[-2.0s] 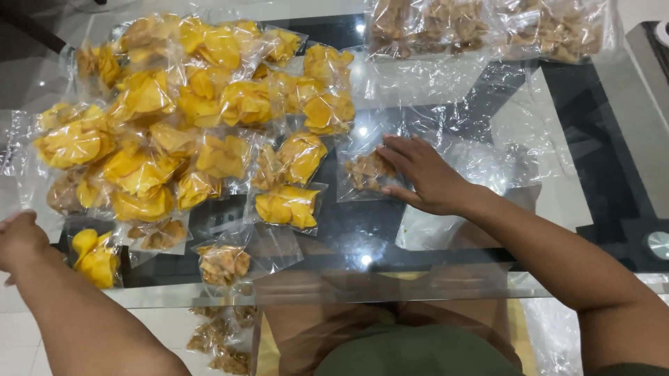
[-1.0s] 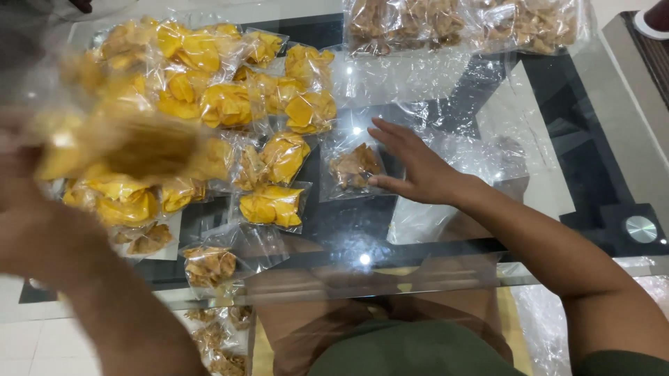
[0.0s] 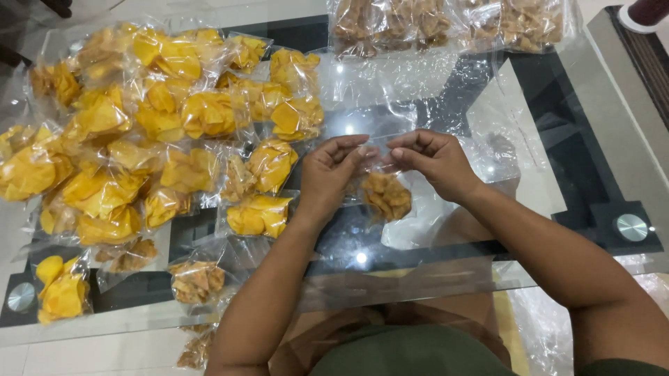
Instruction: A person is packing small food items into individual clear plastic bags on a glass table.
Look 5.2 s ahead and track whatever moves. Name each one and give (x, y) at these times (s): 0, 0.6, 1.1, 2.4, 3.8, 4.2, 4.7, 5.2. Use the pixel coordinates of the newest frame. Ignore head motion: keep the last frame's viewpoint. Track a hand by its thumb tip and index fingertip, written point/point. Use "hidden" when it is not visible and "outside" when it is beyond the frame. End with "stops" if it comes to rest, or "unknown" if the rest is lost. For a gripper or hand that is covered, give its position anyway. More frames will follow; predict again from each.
small clear packet of brown chips: (385, 188) (387, 204) (385, 205) (389, 210) (389, 198) (389, 189) (388, 188) (390, 182)
left hand: (363, 148)/(364, 136) (370, 155)/(373, 147) (363, 160)/(371, 143) (375, 168)/(370, 147) (358, 174)/(378, 153) (371, 171)/(377, 148) (376, 169)/(375, 146) (390, 190)/(383, 166)
right hand: (395, 153)/(389, 143) (399, 151)/(391, 146) (402, 156)/(393, 144) (400, 167)/(392, 156) (405, 160)/(397, 151) (407, 155)/(401, 149) (405, 155)/(398, 151) (413, 151)/(407, 145)

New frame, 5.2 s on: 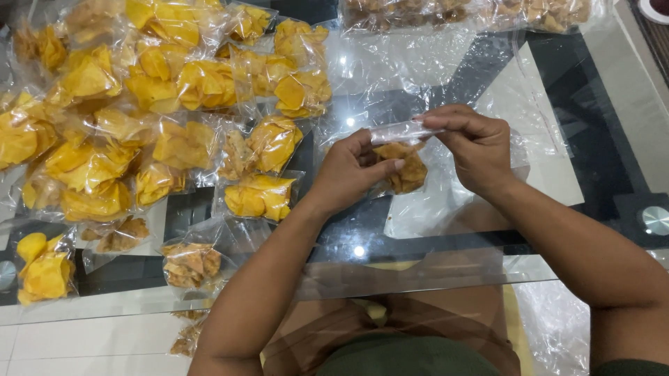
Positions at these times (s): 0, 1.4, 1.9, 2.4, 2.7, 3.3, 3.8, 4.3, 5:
small clear packet of brown chips: (401, 162) (386, 124) (428, 66) (557, 36) (568, 40) (510, 86) (438, 115) (430, 117) (384, 120)
large clear zip bag: (442, 101) (442, 101) (442, 101) (442, 101) (442, 101) (442, 101) (451, 121) (463, 146) (462, 150)
left hand: (404, 168)/(396, 143) (400, 141)/(404, 113) (377, 131)/(359, 91) (331, 122)/(330, 111) (332, 124)/(332, 111) (338, 125)/(339, 113) (361, 139)/(349, 110) (377, 152)/(358, 105) (390, 163)/(371, 112)
right hand: (431, 126)/(424, 119) (427, 134)/(408, 127) (470, 78)/(468, 82) (596, 30)/(587, 44) (602, 41)/(597, 48) (548, 76)/(546, 82) (477, 110)/(477, 116) (468, 132)/(469, 133) (417, 127)/(417, 130)

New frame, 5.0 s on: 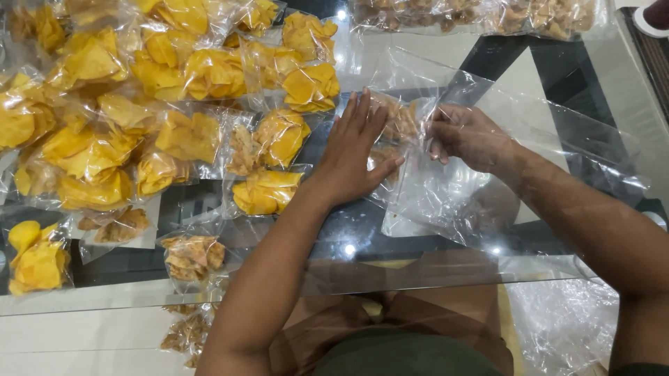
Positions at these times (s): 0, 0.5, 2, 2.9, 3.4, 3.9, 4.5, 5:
small clear packet of brown chips: (398, 119) (391, 120) (384, 113) stops
small clear packet of brown chips: (194, 257) (194, 257) (194, 257) (194, 257) (201, 203) (383, 139) (397, 174) (400, 183)
left hand: (401, 163)/(384, 110) (401, 160)/(400, 117) (406, 133)/(380, 84) (242, 276)/(195, 221) (164, 207)/(179, 173) (372, 98)/(388, 100) (406, 153)/(401, 142) (405, 152)/(401, 154)
right hand: (427, 127)/(427, 130) (419, 124)/(420, 135) (501, 110)/(523, 53) (392, 173)/(387, 128) (390, 173)/(387, 132) (414, 159)/(418, 108) (415, 152)/(411, 141) (407, 155)/(405, 150)

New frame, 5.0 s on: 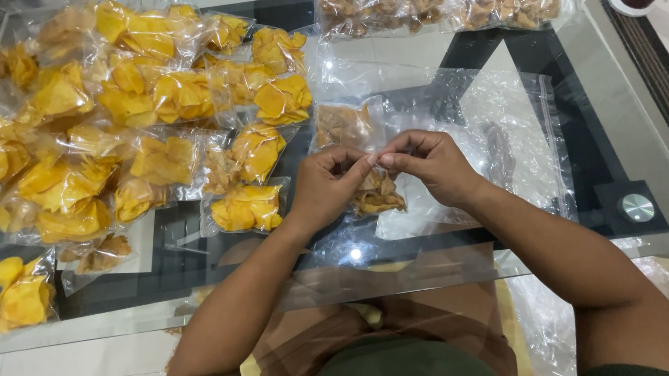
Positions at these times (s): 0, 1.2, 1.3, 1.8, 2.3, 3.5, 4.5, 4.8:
left hand: (375, 157)/(373, 159) (355, 142)/(357, 128) (355, 141)/(358, 124) (348, 144)/(356, 125) (337, 145)/(354, 133) (364, 155)/(359, 128) (370, 158)/(363, 133) (366, 154)/(365, 140)
right hand: (380, 160)/(379, 155) (396, 139)/(391, 130) (397, 139)/(391, 129) (401, 138)/(392, 126) (401, 141)/(391, 134) (395, 146)/(388, 139) (392, 150)/(385, 140) (391, 153)/(384, 138)

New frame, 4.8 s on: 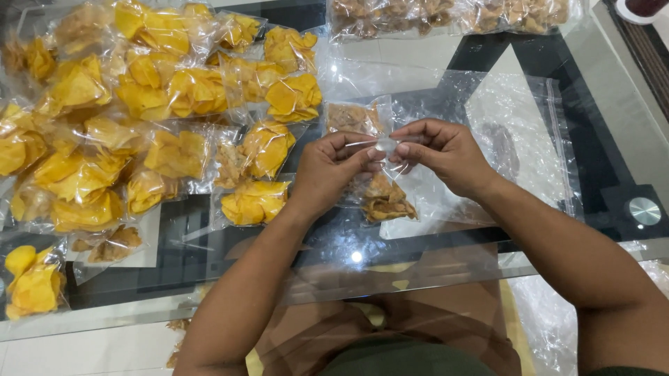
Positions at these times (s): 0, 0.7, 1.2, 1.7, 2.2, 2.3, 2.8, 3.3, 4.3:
small clear packet of brown chips: (385, 191) (384, 183) (384, 176) (382, 176) (384, 166) (381, 159) (377, 157) (373, 156) (370, 138)
left hand: (375, 149)/(374, 135) (364, 154)/(375, 133) (373, 148)/(372, 125) (371, 146)/(369, 122) (384, 158)/(371, 119) (392, 168)/(378, 128) (390, 166)/(382, 136) (387, 163)/(379, 137) (391, 155)/(385, 124)
right hand: (400, 149)/(393, 135) (406, 144)/(397, 134) (406, 140)/(398, 131) (405, 143)/(396, 120) (405, 144)/(405, 126) (407, 140)/(409, 123) (408, 143)/(408, 127) (406, 146)/(390, 149) (399, 153)/(389, 131)

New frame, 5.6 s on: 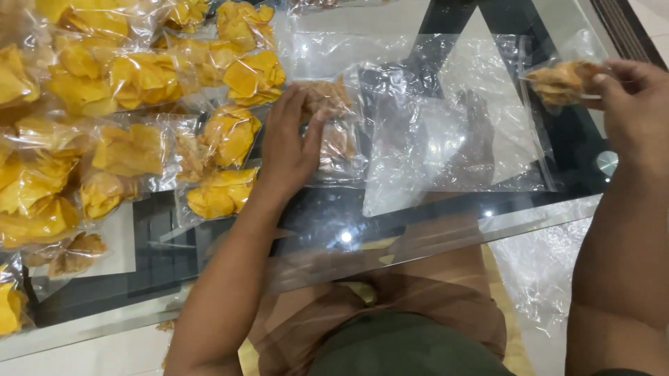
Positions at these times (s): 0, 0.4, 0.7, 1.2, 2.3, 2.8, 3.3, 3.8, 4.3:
small clear packet of brown chips: (326, 98) (326, 98) (333, 108) (341, 110) (274, 104) stops
small clear packet of brown chips: (565, 82) (539, 96) (486, 130) (425, 107) (365, 91) (349, 82) (337, 75) (323, 70) (307, 68)
large clear zip bag: (423, 113) (423, 113) (429, 121) (444, 126) (422, 124) (418, 117) (424, 114) (422, 116) (409, 116)
left hand: (318, 116)/(309, 95) (320, 117)/(306, 91) (323, 119)/(315, 102) (358, 151)/(344, 98) (359, 157)/(337, 84) (357, 159)/(345, 87) (356, 156)/(342, 86) (357, 159)/(344, 94) (356, 159)/(332, 88)
right hand: (599, 73)/(602, 61) (561, 89)/(562, 81) (510, 118)/(502, 115) (452, 100)/(451, 88) (379, 71)/(387, 63) (355, 108)/(352, 58) (355, 95)/(353, 76) (348, 121)/(334, 84) (343, 121)/(317, 81)

